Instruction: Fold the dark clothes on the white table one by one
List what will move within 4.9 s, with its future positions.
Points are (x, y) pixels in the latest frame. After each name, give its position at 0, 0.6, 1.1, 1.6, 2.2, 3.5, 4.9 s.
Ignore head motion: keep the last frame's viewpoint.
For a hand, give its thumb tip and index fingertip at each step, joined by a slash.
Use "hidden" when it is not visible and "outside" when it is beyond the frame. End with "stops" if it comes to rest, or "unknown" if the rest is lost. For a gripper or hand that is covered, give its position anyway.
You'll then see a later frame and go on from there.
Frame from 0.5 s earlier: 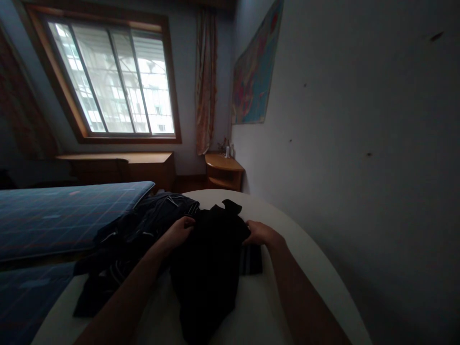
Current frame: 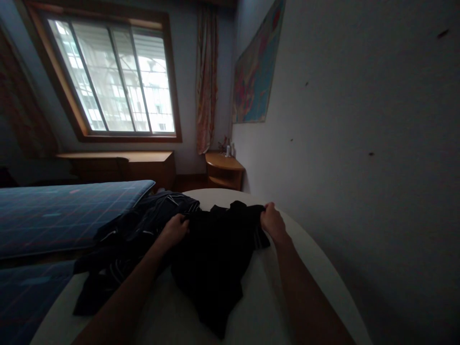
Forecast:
black polo shirt with striped cuffs: (214, 257) (218, 256) (228, 276) (225, 281) (225, 287) (225, 276) (234, 234)
left hand: (187, 221)/(188, 222) (201, 224)/(194, 229) (212, 283)/(199, 292) (205, 222)/(202, 213) (216, 232)/(211, 239) (192, 212)/(190, 209) (189, 245)/(191, 243)
right hand: (265, 212)/(265, 208) (252, 227)/(255, 222) (231, 217)/(235, 204) (228, 225)/(227, 224) (230, 230)/(226, 229) (242, 230)/(255, 228) (275, 218)/(276, 212)

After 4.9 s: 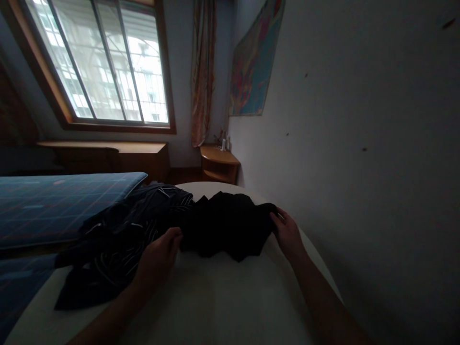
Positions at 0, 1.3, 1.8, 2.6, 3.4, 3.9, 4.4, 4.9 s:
black polo shirt with striped cuffs: (226, 226) (230, 229) (223, 226) (216, 239) (221, 270) (219, 274) (216, 271) (211, 267)
left hand: (181, 237)/(183, 236) (180, 242)/(175, 221) (192, 257)/(199, 245) (185, 241)/(185, 243) (182, 241)/(182, 232) (174, 253)/(190, 236) (176, 243)/(182, 232) outside/(254, 335)

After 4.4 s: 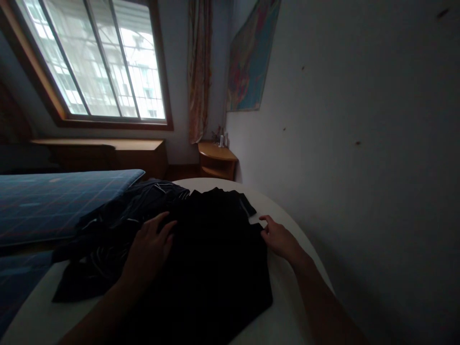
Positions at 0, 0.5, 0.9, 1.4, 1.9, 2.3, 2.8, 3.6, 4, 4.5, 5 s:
black polo shirt with striped cuffs: (212, 264) (208, 259) (208, 259) (205, 253) (206, 262) (204, 271) (209, 277) (220, 275) (217, 267) (219, 269) (217, 271)
left hand: (172, 237)/(179, 227) (214, 339)/(248, 322) outside/(243, 307) (199, 334)/(227, 294) outside/(247, 312) outside outside (208, 237)/(206, 219) (191, 215)/(183, 202) (214, 228)/(209, 237) (202, 231)/(199, 218)
right hand: (263, 233)/(258, 222) (275, 244)/(263, 223) (249, 250)/(251, 245) (243, 246)/(254, 277) (234, 243)/(232, 228) (232, 282)/(228, 245) outside/(242, 295) (242, 218)/(245, 207) (247, 212)/(257, 206) (234, 202)/(237, 193) (233, 211)/(231, 207)

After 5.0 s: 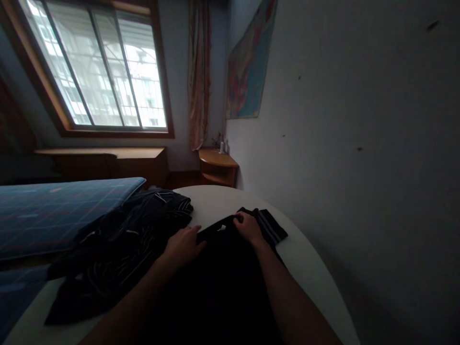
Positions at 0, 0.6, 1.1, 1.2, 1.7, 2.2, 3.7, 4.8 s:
black polo shirt with striped cuffs: (219, 286) (217, 281) (212, 278) (211, 278) (210, 278) (210, 277) (212, 271) (214, 273)
left hand: (203, 242)/(200, 228) (200, 244)/(199, 237) (187, 229)/(200, 225) (189, 217)/(201, 213) (188, 231)/(187, 207) (184, 222)/(190, 219) (187, 208)/(187, 200) (188, 218)/(192, 212)
right hand: (235, 219)/(232, 216) (231, 220)/(231, 203) (226, 226)/(225, 209) (227, 226)/(226, 206) (230, 223)/(232, 213) (231, 222)/(233, 214) (229, 222)/(233, 213) (208, 243)/(206, 241)

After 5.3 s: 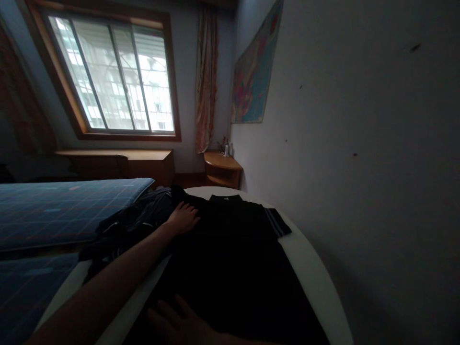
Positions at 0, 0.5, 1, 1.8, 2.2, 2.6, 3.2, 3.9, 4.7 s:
black polo shirt with striped cuffs: (223, 273) (229, 270) (229, 266) stops
left hand: (199, 218)/(198, 214) (210, 227)/(208, 217) (219, 242)/(224, 227) (221, 241)/(217, 225) (222, 241)/(218, 225) (220, 238)/(218, 225) (220, 241)/(218, 227) stops

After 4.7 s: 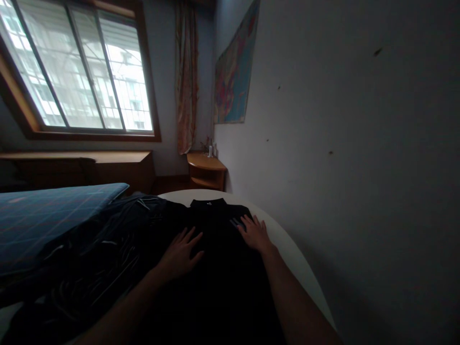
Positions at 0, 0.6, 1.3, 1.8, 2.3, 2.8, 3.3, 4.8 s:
black polo shirt with striped cuffs: (214, 278) (214, 281) (217, 290) (217, 290) (207, 291) (206, 291) (205, 291) (203, 274)
left hand: (203, 252)/(202, 234) (204, 253)/(203, 233) (211, 267)/(216, 243) unknown
right hand: (238, 224)/(241, 217) (232, 225)/(230, 222) (259, 238)/(265, 238) (254, 234)/(251, 228) (229, 246)/(223, 237) (221, 248)/(223, 243) (218, 261)/(218, 262) (222, 213)/(220, 205)

